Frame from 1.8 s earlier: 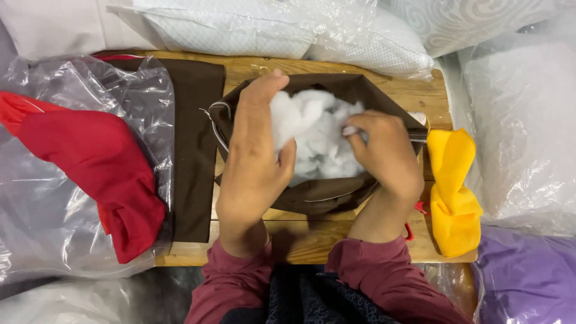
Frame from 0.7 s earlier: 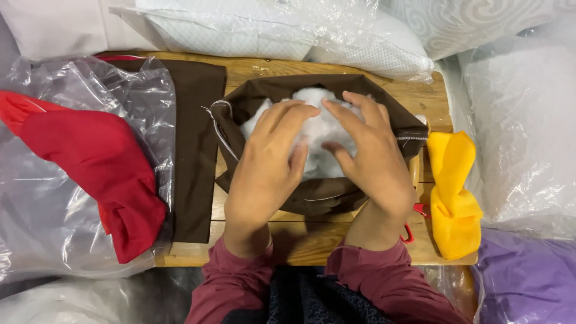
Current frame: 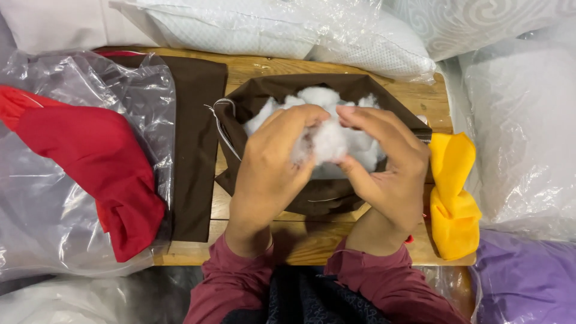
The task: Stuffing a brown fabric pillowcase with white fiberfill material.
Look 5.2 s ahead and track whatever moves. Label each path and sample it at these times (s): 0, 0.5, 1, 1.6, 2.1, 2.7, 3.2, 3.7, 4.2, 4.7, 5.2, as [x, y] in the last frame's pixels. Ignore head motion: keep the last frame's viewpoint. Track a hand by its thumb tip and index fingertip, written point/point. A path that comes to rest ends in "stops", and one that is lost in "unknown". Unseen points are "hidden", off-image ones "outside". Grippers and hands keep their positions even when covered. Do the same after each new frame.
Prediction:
brown fabric pillowcase: [319, 189] [319, 189] [319, 189] [319, 189] [319, 189] [319, 189] [316, 194] [319, 198] [313, 204] [312, 239] [313, 238]
mass of white fiberfill: [322, 135] [323, 135] [322, 140] [323, 137] [329, 137] [320, 132] [326, 141] [326, 141] [326, 141] [324, 162] [321, 178]
left hand: [310, 140]/[321, 121] [273, 118]/[283, 108] [324, 138]/[332, 106] [268, 134]/[281, 72] [312, 133]/[331, 83] [299, 149]/[318, 129] [215, 93]/[217, 109] [245, 137]/[256, 106] [246, 114]/[250, 113] [151, 126]/[162, 123] [175, 162]/[181, 161]
right hand: [339, 147]/[346, 117] [405, 117]/[384, 96] [337, 139]/[333, 127] [377, 120]/[377, 101] [337, 156]/[326, 153] [326, 172]/[329, 145] [433, 112]/[419, 104] [420, 143]/[396, 118] [415, 139]/[409, 117] [503, 146]/[517, 131] [474, 177]/[459, 166]

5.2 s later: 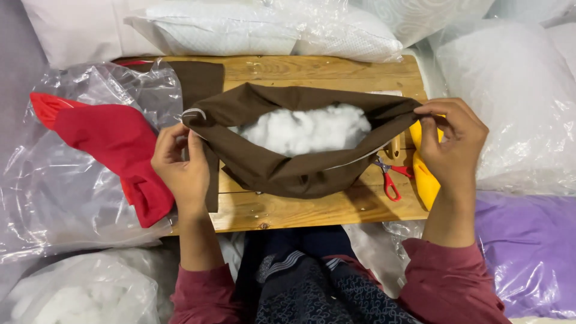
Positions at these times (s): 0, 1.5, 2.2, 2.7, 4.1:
left hand: [190, 130]/[194, 128] [286, 131]/[286, 125] outside/[208, 314] outside [168, 258]/[141, 225]
right hand: [429, 119]/[415, 111] [335, 136]/[328, 132] [196, 245]/[196, 241] outside [178, 256]/[133, 254]

